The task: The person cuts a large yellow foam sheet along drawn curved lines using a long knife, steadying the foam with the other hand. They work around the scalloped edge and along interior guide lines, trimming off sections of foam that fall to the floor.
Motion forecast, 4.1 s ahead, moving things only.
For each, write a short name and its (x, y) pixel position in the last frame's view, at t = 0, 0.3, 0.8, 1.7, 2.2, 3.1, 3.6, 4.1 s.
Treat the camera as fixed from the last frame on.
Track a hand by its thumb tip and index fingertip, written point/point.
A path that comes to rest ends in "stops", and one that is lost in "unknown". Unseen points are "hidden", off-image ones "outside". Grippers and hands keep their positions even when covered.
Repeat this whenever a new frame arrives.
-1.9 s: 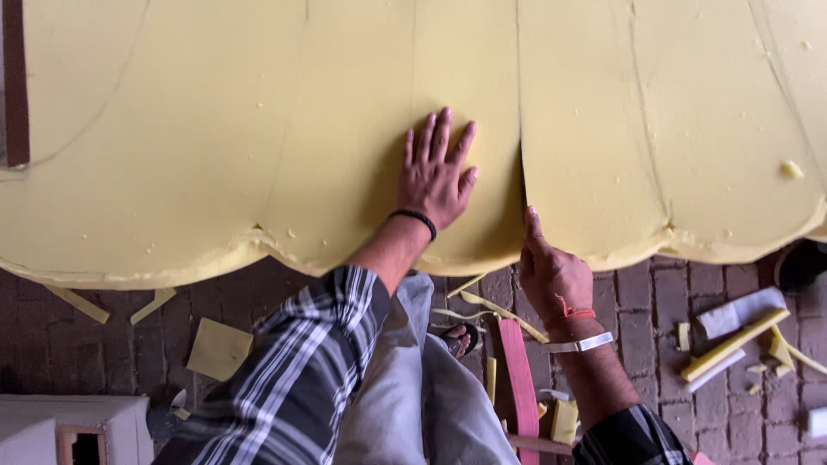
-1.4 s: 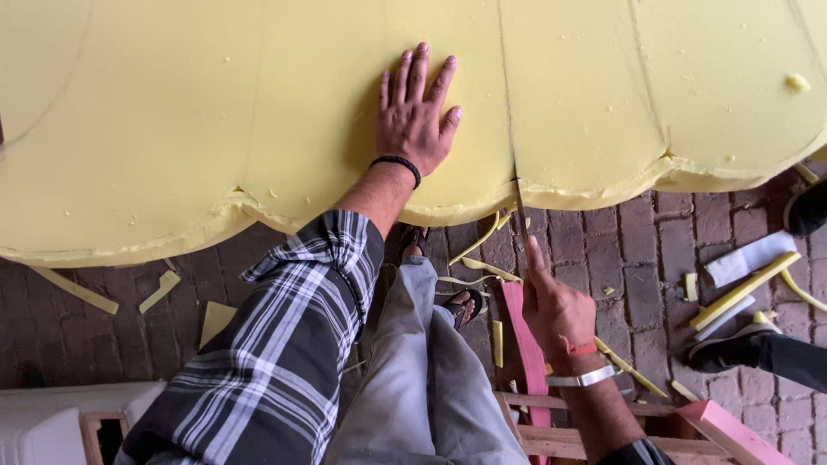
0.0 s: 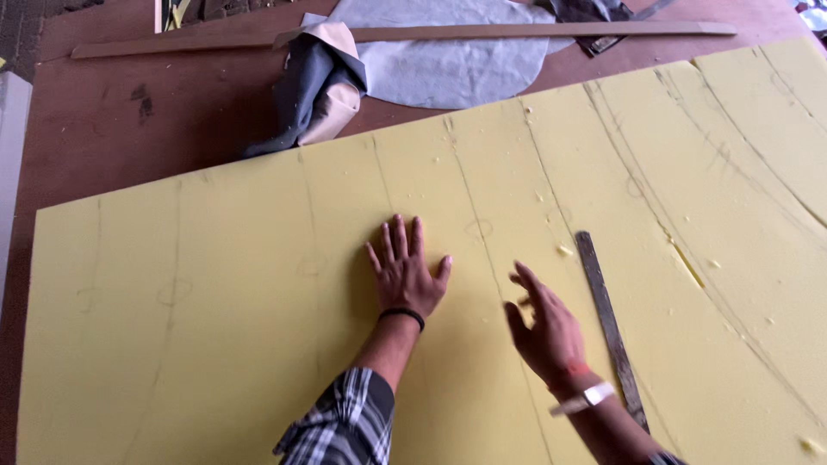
left hand: (446, 257)/(412, 215) (450, 268)/(418, 224) (450, 269)/(421, 226) (443, 250)/(413, 205) (450, 308)/(419, 264) (461, 391)/(430, 349) (458, 407)/(428, 363) (471, 428)/(439, 377)
right hand: (509, 310)/(521, 266) (422, 192)/(459, 136) (412, 140)/(443, 92) (455, 283)/(506, 248) (481, 412)/(539, 368) outside outside (504, 431)/(527, 447)

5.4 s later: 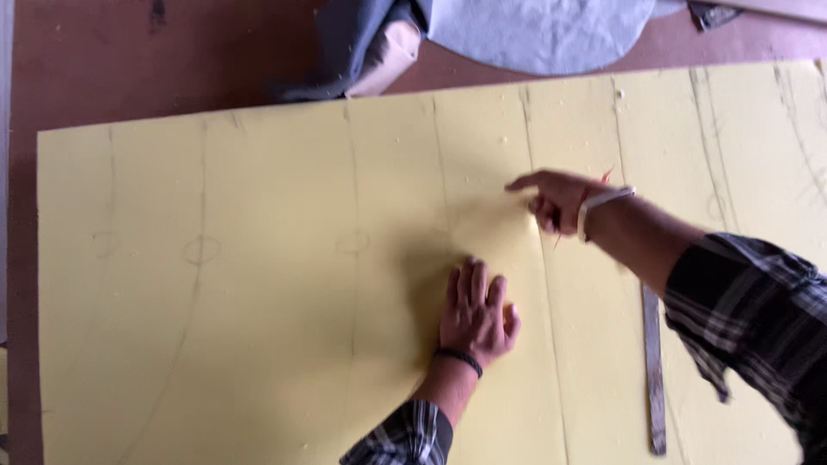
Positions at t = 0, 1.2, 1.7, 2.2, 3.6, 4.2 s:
long flat metal knife blade: (653, 355) (653, 355) (653, 355) (637, 337) outside (599, 446)
left hand: (511, 307)/(497, 277) (499, 298)/(487, 267) (496, 324)/(482, 284) (490, 347)/(476, 305) (546, 382)/(522, 327) (547, 380)/(523, 325)
right hand: (499, 185)/(531, 192) (526, 203)/(552, 158) (590, 284)/(567, 259) (613, 377)/(645, 357) outside (544, 448)/(545, 439)

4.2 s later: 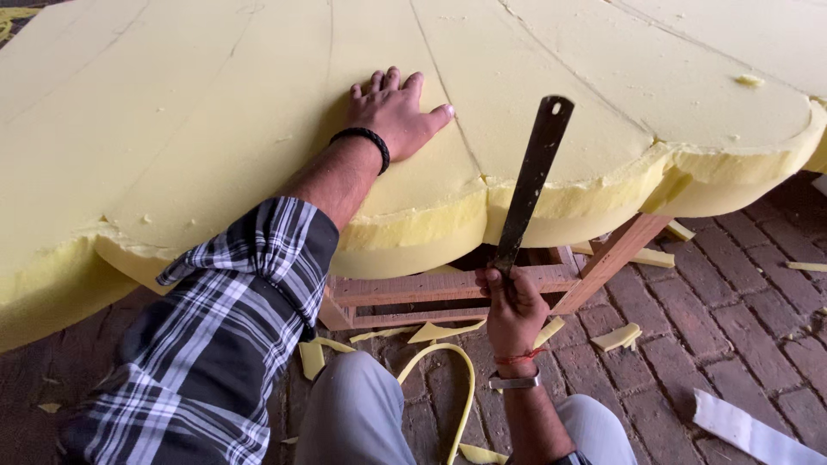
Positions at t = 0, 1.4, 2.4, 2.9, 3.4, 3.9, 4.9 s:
long flat metal knife blade: (530, 185) (507, 177) (485, 217) (487, 207) (488, 199) (489, 255) (564, 149)
right hand: (493, 262)/(493, 255) (486, 263)/(488, 257) (476, 282)/(460, 268) (477, 277)/(468, 263) (483, 264)/(469, 252) (480, 310)/(472, 302) (504, 239)/(506, 232)

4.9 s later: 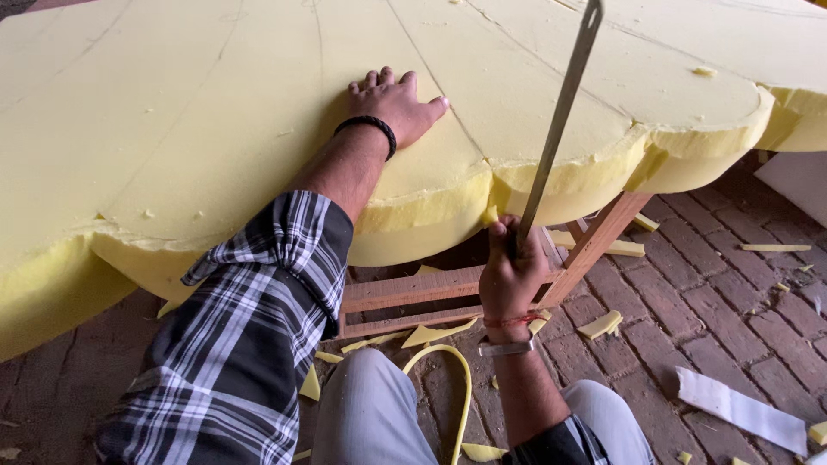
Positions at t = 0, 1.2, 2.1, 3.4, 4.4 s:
long flat metal knife blade: (557, 125) (467, 171) (472, 174) (520, 187) (499, 164)
right hand: (498, 224)/(500, 218) (469, 261)/(451, 261) (477, 246)/(456, 244) (516, 250)/(482, 255) (501, 245)/(472, 256)

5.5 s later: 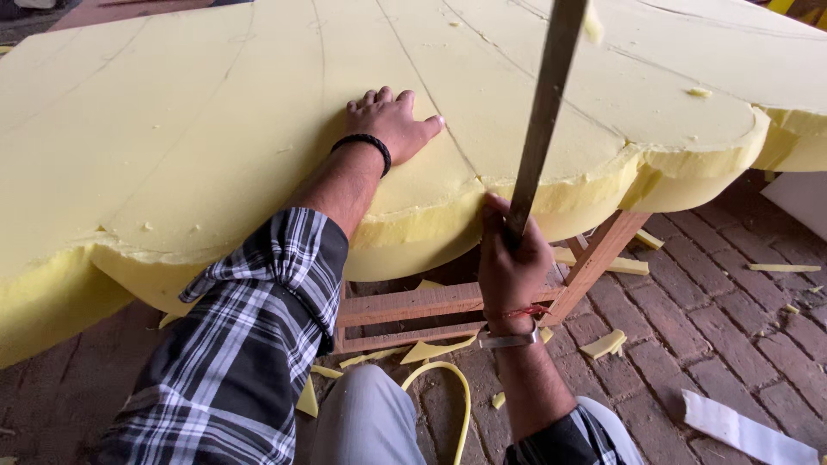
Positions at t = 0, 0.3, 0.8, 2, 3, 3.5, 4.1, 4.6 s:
long flat metal knife blade: (547, 101) (528, 205) (523, 97) (452, 101) (431, 108) (500, 137) (496, 124) (475, 161)
left hand: (438, 123)/(406, 98) (439, 123)/(408, 97) (436, 121)/(405, 93) (461, 158)/(420, 104) (450, 216)/(434, 125) (468, 230)/(437, 118) (448, 225)/(439, 129) (437, 208)/(435, 124)
right hand: (490, 209)/(495, 195) (490, 293)/(487, 287) (495, 204)/(519, 191) (478, 200)/(508, 171) (473, 199)/(505, 182) (476, 228)/(531, 203) (483, 219)/(521, 213) (458, 246)/(447, 252)

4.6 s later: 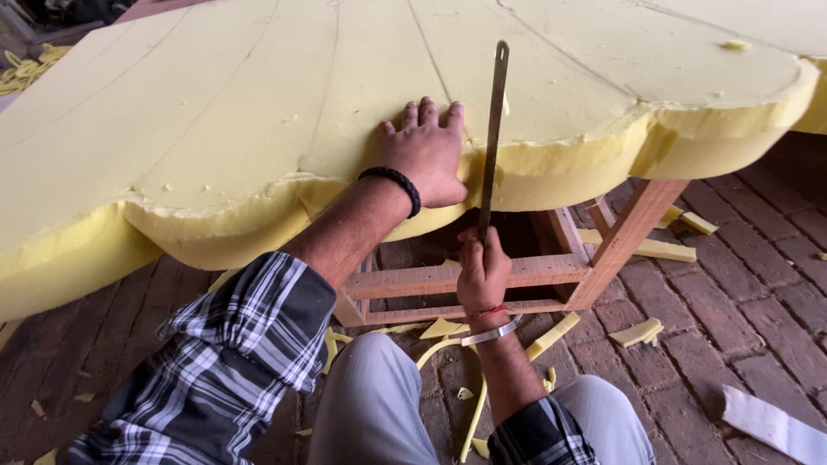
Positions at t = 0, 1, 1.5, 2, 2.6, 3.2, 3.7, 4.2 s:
long flat metal knife blade: (492, 139) (485, 149) (489, 232) (531, 104) (539, 89) (608, 147) (632, 139) (606, 116)
left hand: (449, 188)/(450, 101) (476, 195)/(455, 99) (470, 193)/(457, 100) (462, 186)/(458, 104) (470, 184)/(450, 99) (473, 189)/(453, 100) (615, 146)/(576, 71) (577, 151)/(561, 79)
right hand: (472, 229)/(461, 234) (465, 219)/(462, 228) (483, 287)/(473, 276) (490, 187)/(514, 200) (477, 186)/(503, 197) (551, 230)/(555, 224) (605, 228)/(594, 221) (586, 214)/(586, 199)

